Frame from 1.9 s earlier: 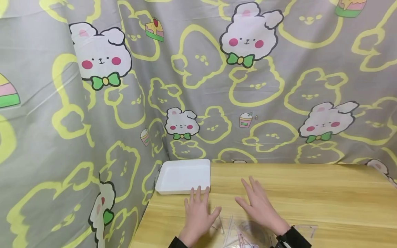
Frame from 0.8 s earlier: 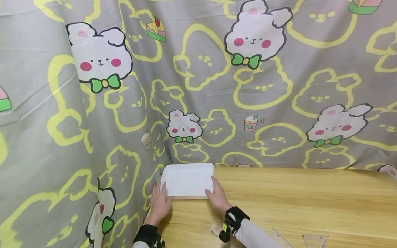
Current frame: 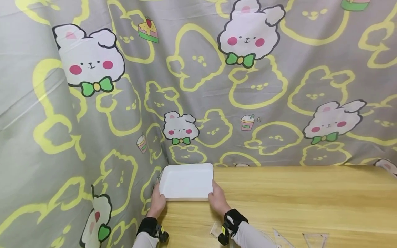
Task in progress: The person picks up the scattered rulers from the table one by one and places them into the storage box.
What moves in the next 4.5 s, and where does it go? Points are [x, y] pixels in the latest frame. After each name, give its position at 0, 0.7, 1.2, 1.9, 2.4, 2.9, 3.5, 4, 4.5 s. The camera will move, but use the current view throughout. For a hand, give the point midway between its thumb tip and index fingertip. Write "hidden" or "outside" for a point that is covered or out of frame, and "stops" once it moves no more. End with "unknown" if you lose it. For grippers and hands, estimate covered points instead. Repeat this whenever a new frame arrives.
white plastic storage tray: [187, 182] [196, 184] [210, 186] [227, 188] [237, 190] [243, 190] [248, 190] stops
left hand: [162, 189] [174, 190] [188, 188] [201, 194] [211, 195] [215, 196] [220, 195] [225, 198] [247, 241]
right hand: [217, 187] [228, 189] [244, 192] [262, 195] [275, 198] [281, 198] [288, 199] [282, 203] [250, 230]

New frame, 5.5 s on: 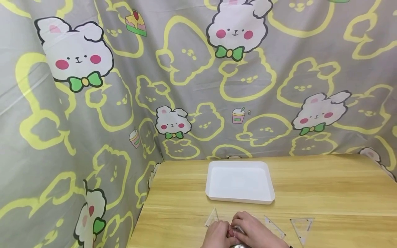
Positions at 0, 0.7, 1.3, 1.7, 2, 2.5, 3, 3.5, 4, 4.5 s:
pink triangle ruler: [236, 234] [240, 234] [243, 224] [246, 216] [247, 202] [252, 194] [255, 189] [257, 190] [256, 193] [255, 194]
left hand: [240, 240] [242, 240] [242, 229] [244, 215] [245, 200] [251, 185] [255, 180] [255, 186] stops
right hand: [235, 232] [243, 234] [250, 218] [257, 209] [259, 203] [264, 197] [268, 193] [269, 191] [266, 195] [264, 195]

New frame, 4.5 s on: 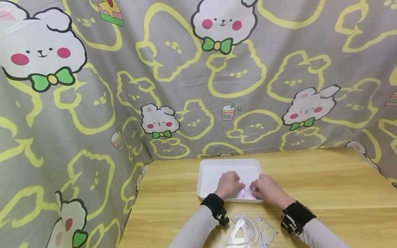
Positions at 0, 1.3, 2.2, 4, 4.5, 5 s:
clear triangle ruler with purple marks: [265, 231] [265, 231] [265, 231] [275, 231] [276, 232] [272, 226]
left hand: [246, 185] [247, 194] [248, 208] [278, 237] [280, 237] [274, 228]
right hand: [256, 193] [259, 192] [266, 212] unknown

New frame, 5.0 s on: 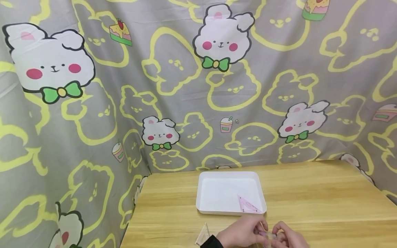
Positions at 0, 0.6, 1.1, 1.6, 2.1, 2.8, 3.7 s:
clear triangle ruler with purple marks: [271, 237] [259, 209] [252, 196] [251, 194] [251, 195] [252, 198] [249, 196]
left hand: [273, 238] [257, 201] [250, 191] [248, 188] [247, 188] [249, 194] [246, 190]

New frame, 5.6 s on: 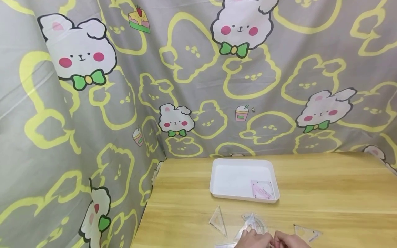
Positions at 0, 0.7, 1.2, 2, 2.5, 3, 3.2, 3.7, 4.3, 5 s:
second pink triangle ruler: [273, 244] [259, 222] [249, 190] [244, 189] stops
left hand: outside [260, 219] [250, 189] [243, 188] [242, 190] [242, 192] [242, 192] [241, 189] [251, 220] [257, 236]
right hand: outside [269, 220] [259, 192] [253, 188] [252, 191] [254, 187] [255, 188] [259, 187] [259, 212] [260, 232]

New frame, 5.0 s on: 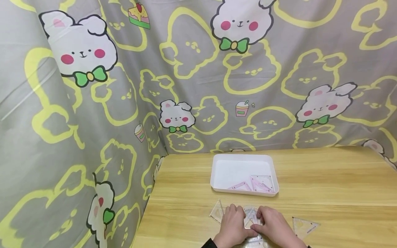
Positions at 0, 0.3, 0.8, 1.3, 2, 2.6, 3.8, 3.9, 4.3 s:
clear triangle ruler: [250, 220] [250, 219] [252, 211] [245, 187] [245, 176] [243, 174] [243, 178] stops
left hand: [256, 228] [257, 227] [255, 215] [249, 180] [244, 169] [241, 170] [242, 174] [242, 174] [236, 171]
right hand: [259, 224] [259, 223] [259, 210] [255, 185] [252, 169] [249, 167] [251, 173] stops

